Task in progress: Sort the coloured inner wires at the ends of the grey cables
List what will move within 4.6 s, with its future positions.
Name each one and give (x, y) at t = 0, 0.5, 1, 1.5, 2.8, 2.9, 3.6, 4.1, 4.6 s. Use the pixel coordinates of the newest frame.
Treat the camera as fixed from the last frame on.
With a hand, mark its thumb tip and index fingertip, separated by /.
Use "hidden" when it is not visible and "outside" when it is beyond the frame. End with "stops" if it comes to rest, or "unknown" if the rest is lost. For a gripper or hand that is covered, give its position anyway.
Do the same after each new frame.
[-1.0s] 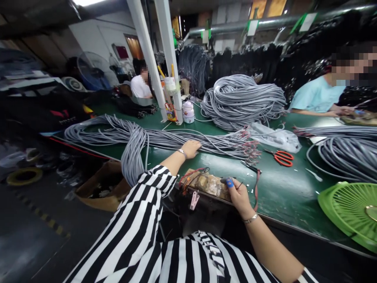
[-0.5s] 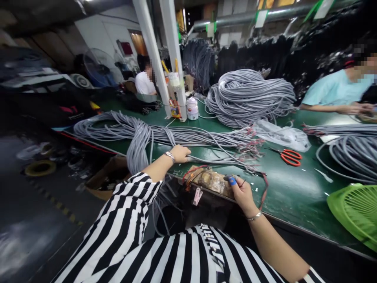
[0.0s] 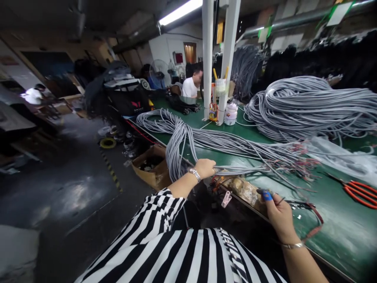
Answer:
grey cable with coloured inner wires: hidden (228, 148) (268, 231) (191, 211) (184, 206) (186, 205) (187, 203) (190, 205) (198, 217)
thin black test probe with lead: (280, 201) (278, 200) (282, 200) (280, 202) (197, 199) (199, 199) (202, 198) (205, 198) (214, 202)
left hand: (216, 168)/(212, 168) (227, 149)/(229, 147) (262, 228)/(260, 228) (196, 218)/(192, 226) (187, 209)/(189, 218) (188, 209)/(189, 220) (198, 210)/(191, 198) (185, 209)/(189, 205) (187, 225)/(184, 236)
right hand: (263, 193)/(258, 193) (264, 193)/(262, 200) (266, 192)/(262, 198) (262, 195)/(258, 194) (183, 208)/(186, 206) (185, 206)/(188, 205) (190, 201)/(194, 202) (194, 197)/(198, 201) (202, 199)/(206, 202)

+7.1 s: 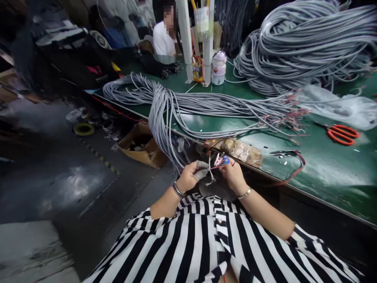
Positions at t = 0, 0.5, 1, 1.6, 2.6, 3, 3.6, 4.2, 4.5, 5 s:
grey cable with coloured inner wires: (207, 168) (212, 169) (211, 177) (208, 179) (207, 179) (209, 180) (209, 191) (204, 190) (199, 191) (212, 183)
thin black test probe with lead: (231, 162) hidden hidden hidden hidden hidden hidden hidden (239, 167) hidden
left hand: (208, 171)/(208, 168) (213, 172)/(214, 169) (210, 178)/(211, 177) (207, 181)/(208, 180) (206, 180)/(206, 178) (208, 181)/(208, 179) (208, 193)/(208, 191) (203, 193)/(205, 190) (199, 193)/(200, 189) (207, 185)/(209, 180)
right hand: (223, 156)/(222, 165) (224, 152)/(223, 163) (229, 153)/(219, 160) (228, 161)/(224, 167) (235, 125)/(236, 127) (234, 134)/(236, 134) (236, 124)/(239, 130) (213, 188)/(214, 190) (231, 177)/(233, 182) (219, 187)/(227, 195)

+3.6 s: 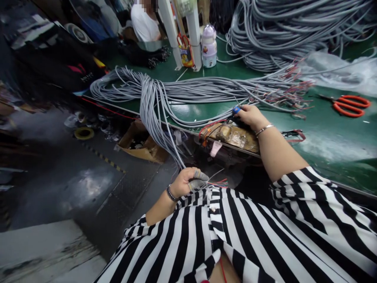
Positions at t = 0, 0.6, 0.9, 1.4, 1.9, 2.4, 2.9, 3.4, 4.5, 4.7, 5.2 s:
grey cable with coloured inner wires: (206, 182) (201, 181) (197, 183) (209, 174) (199, 166) (195, 181) (206, 162) (204, 166) (209, 155) (210, 156) (211, 160)
thin black test probe with lead: hidden hidden (236, 155) hidden hidden hidden (227, 153) (240, 156) hidden hidden hidden
left hand: (205, 184)/(206, 182) (201, 185)/(203, 182) (197, 185)/(197, 181) (205, 177)/(206, 171) (196, 170)/(198, 167) (190, 181)/(194, 181) (201, 165)/(203, 166) (201, 166)/(202, 168) (208, 155)/(208, 157) (208, 158)/(208, 160) (210, 162)/(208, 165)
right hand: (232, 109)/(235, 116) (210, 179)/(212, 180) (228, 166)/(231, 171) (215, 178)/(225, 184) (221, 167)/(220, 172) (211, 172)/(197, 167) (221, 157)/(220, 165) (227, 156)/(224, 160) (220, 141)/(216, 151) (220, 140)/(215, 150) (219, 139)/(215, 148)

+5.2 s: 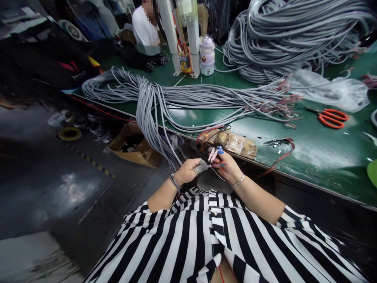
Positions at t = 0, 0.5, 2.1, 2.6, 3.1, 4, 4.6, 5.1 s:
grey cable with coloured inner wires: (209, 166) (206, 173) hidden hidden hidden hidden hidden hidden
grey cable with coloured inner wires: hidden hidden hidden (218, 100) (308, 169) (201, 174) (186, 170) (157, 171)
left hand: (208, 167)/(206, 170) (204, 175)/(202, 178) (206, 130)/(208, 127) (221, 106)/(216, 107) (306, 181)/(287, 169) (204, 179)/(201, 184) (189, 168)/(188, 167) (158, 172)/(164, 178)
right hand: (217, 145)/(212, 153) (224, 148)/(215, 157) (252, 141)/(245, 139) unknown

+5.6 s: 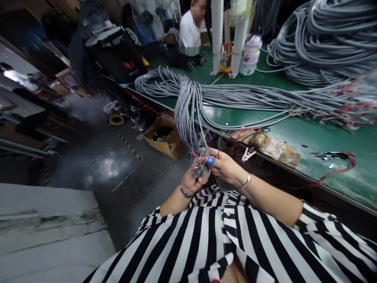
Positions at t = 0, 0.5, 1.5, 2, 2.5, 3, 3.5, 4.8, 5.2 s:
grey cable with coloured inner wires: (201, 163) (202, 167) (212, 181) (225, 166) (237, 161) (241, 164) (235, 174) (224, 163) (227, 170)
thin black test probe with lead: (219, 148) (216, 148) (251, 167) (268, 176) hidden hidden hidden (250, 172) hidden
left hand: (200, 165)/(205, 171) (201, 171)/(204, 171) (205, 180)/(208, 183) (223, 169)/(224, 168) (237, 163)/(236, 163) (241, 167)/(241, 167) (233, 176)/(234, 178) (227, 167)/(222, 168) (229, 176)/(224, 173)
right hand: (206, 160)/(205, 156) (205, 163)/(205, 160) (230, 177)/(231, 182) (255, 173)/(254, 184) (255, 146)/(245, 157) (254, 143)/(246, 153) unknown

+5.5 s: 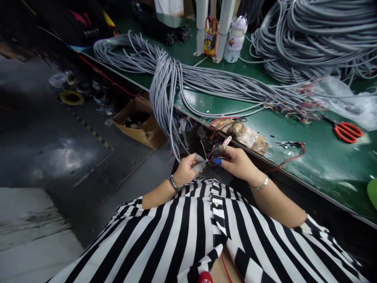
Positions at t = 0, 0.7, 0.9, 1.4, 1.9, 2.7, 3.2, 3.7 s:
grey cable with coloured inner wires: (206, 161) (202, 157) (199, 154) (204, 166) (208, 167) (217, 149) (219, 152) (215, 158)
left hand: (207, 166)/(204, 164) (203, 161)/(199, 160) (200, 158)/(196, 158) (205, 172)/(202, 170) (207, 173)/(209, 171) (215, 152)/(216, 152) (218, 156)/(217, 155) (213, 163)/(213, 161)
right hand: (215, 160)/(214, 158) (220, 168)/(212, 167) (218, 166)/(217, 157) (210, 168)/(208, 170) (243, 152)/(243, 160) (229, 137)/(227, 149) (231, 136)/(227, 146) (237, 140)/(225, 148)

